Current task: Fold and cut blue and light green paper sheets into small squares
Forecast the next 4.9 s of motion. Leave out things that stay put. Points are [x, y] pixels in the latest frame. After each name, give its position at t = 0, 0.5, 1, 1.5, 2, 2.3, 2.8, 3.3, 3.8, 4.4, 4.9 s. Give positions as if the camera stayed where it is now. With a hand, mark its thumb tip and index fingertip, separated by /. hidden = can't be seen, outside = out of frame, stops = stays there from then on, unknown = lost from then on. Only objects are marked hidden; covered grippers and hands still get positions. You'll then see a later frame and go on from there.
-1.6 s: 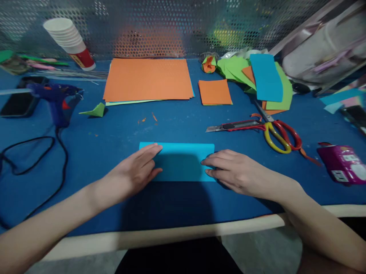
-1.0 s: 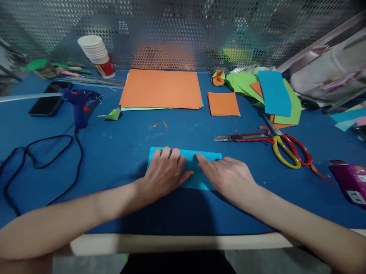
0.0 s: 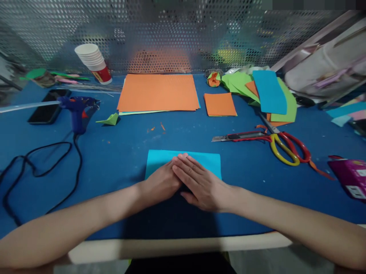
blue paper sheet: [184, 169] [184, 171] [185, 169] [176, 117] [183, 130] [188, 132] [185, 135] [183, 137] [182, 139] [182, 141] [185, 140]
left hand: [184, 178]/[194, 166] [182, 174]/[187, 158] [178, 157]/[175, 155] [170, 122]/[168, 116] [157, 120]/[157, 121] [153, 122]/[155, 124] [151, 125]/[154, 124] [151, 125]/[150, 125] [157, 131]/[149, 128] [159, 129]/[147, 134] [157, 127]/[148, 133]
right hand: [184, 190]/[175, 166] [189, 195]/[180, 158] [226, 138]/[219, 124] [200, 129]/[199, 127] [219, 125]/[214, 120] [223, 127]/[218, 123] [223, 128]/[223, 137] [222, 132]/[218, 137] [219, 132]/[219, 138] [218, 129]/[222, 143] [221, 127]/[226, 145]

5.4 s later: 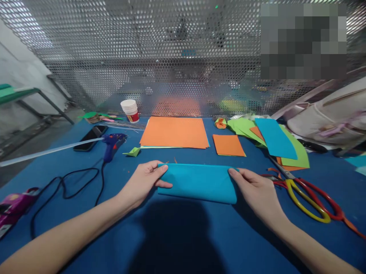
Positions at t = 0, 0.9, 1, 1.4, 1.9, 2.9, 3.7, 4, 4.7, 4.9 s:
blue paper sheet: [198, 183] [180, 188] [179, 188] [180, 189] [181, 189] [184, 195] [178, 192] [175, 195] [179, 191] [179, 191]
left hand: [172, 166]/[167, 172] [154, 177]/[151, 183] [154, 178]/[151, 182] [155, 179]/[160, 170] unknown
right hand: [228, 169]/[239, 186] [200, 171]/[205, 176] [200, 171]/[205, 177] [201, 171]/[203, 168] [198, 178]/[193, 177] [193, 177]/[187, 165] [197, 238]/[177, 196] [195, 242]/[175, 197] [180, 263]/[161, 213] [167, 266]/[147, 219]

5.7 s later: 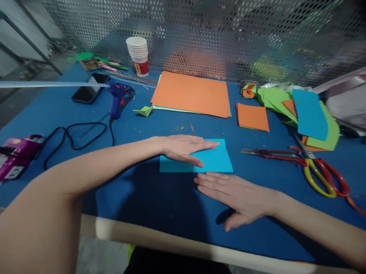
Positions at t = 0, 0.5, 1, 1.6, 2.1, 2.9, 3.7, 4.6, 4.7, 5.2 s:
blue paper sheet: [198, 155] [197, 154] [196, 155] [196, 159] [194, 155] [188, 155] [194, 155] [196, 153] stops
left hand: [206, 168]/[216, 146] [208, 166]/[217, 147] [206, 167]/[216, 145] [202, 174]/[215, 152] [194, 176]/[211, 158] [147, 198]/[167, 173] [186, 157]/[189, 137] [191, 221]/[209, 175] [182, 225]/[200, 177] [168, 200]/[183, 176]
right hand: [224, 229]/[198, 184] [188, 213]/[164, 178] [203, 219]/[180, 179] [222, 174]/[218, 147] [196, 163]/[201, 136] [207, 161]/[213, 138] [281, 152]/[269, 144] [208, 211]/[203, 169] [212, 209]/[208, 169] [233, 186]/[228, 168]

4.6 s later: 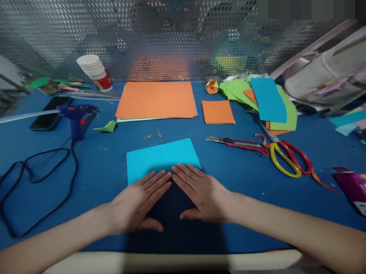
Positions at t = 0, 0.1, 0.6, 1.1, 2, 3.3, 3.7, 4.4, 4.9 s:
blue paper sheet: [164, 161] [163, 161] [162, 162] [163, 161] [166, 167] [174, 162] [175, 161] [171, 160] [169, 160]
red and black utility knife: [237, 143] [237, 143] [237, 143] [237, 143] [226, 143] [228, 147] [238, 174] [233, 181] [232, 182]
left hand: [161, 234]/[173, 183] [152, 241]/[164, 187] [130, 220]/[138, 193] [151, 203]/[156, 189] [145, 159]/[153, 150] [140, 162]/[147, 159] [140, 158]/[147, 155] [181, 184]/[198, 181] [182, 182]/[197, 174]
right hand: [178, 219]/[171, 176] [183, 216]/[176, 175] [197, 190]/[195, 170] [179, 200]/[172, 180] [229, 148]/[224, 136] [225, 154]/[217, 143] [238, 177]/[229, 169] [238, 185]/[229, 176] [239, 188]/[228, 177]

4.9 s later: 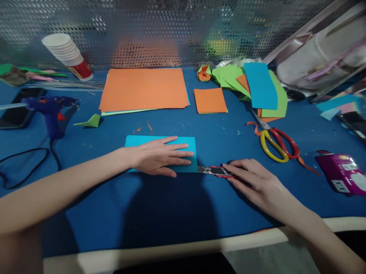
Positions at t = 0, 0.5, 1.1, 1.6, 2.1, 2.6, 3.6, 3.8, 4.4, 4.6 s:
blue paper sheet: [161, 154] [160, 154] [160, 154] [160, 154] [160, 154] [160, 154] [159, 154] [158, 156] [156, 159] [156, 163]
red and black utility knife: [225, 172] [223, 175] [221, 177] [219, 179] [218, 182] [217, 185] [220, 191] [219, 189] [218, 173] [219, 166]
left hand: [175, 175]/[191, 167] [174, 165]/[190, 168] [173, 165]/[191, 169] unknown
right hand: [231, 177]/[220, 167] [231, 181]/[218, 169] [229, 183]/[217, 171] [228, 186]/[216, 174] [226, 189]/[215, 175] [224, 192]/[215, 178] [230, 200]/[221, 184] [229, 197]/[220, 182] [227, 177]/[220, 168] [227, 170]/[220, 161]

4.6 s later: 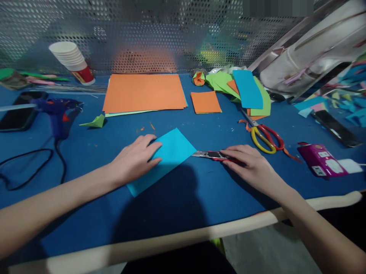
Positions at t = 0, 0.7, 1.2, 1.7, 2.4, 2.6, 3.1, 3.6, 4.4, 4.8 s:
red and black utility knife: [220, 156] [224, 151] [220, 151] [220, 148] [221, 153] [220, 154] [218, 156] [214, 159] [210, 163] [208, 164]
left hand: [159, 157]/[160, 147] [165, 162]/[163, 142] [171, 151]/[166, 137] [171, 150]/[170, 146] [171, 151]/[170, 147] [171, 150]/[170, 147] [173, 162]/[180, 157] [170, 166]/[181, 156] [168, 162]/[181, 158] [169, 162]/[180, 157]
right hand: [226, 161]/[219, 154] [232, 157]/[226, 149] [228, 155]/[222, 148] [227, 153]/[222, 145] [229, 157]/[223, 150] [227, 159]/[222, 152] [225, 160]/[217, 155] [223, 164]/[215, 158] [219, 167]/[209, 162] [216, 169]/[207, 163]

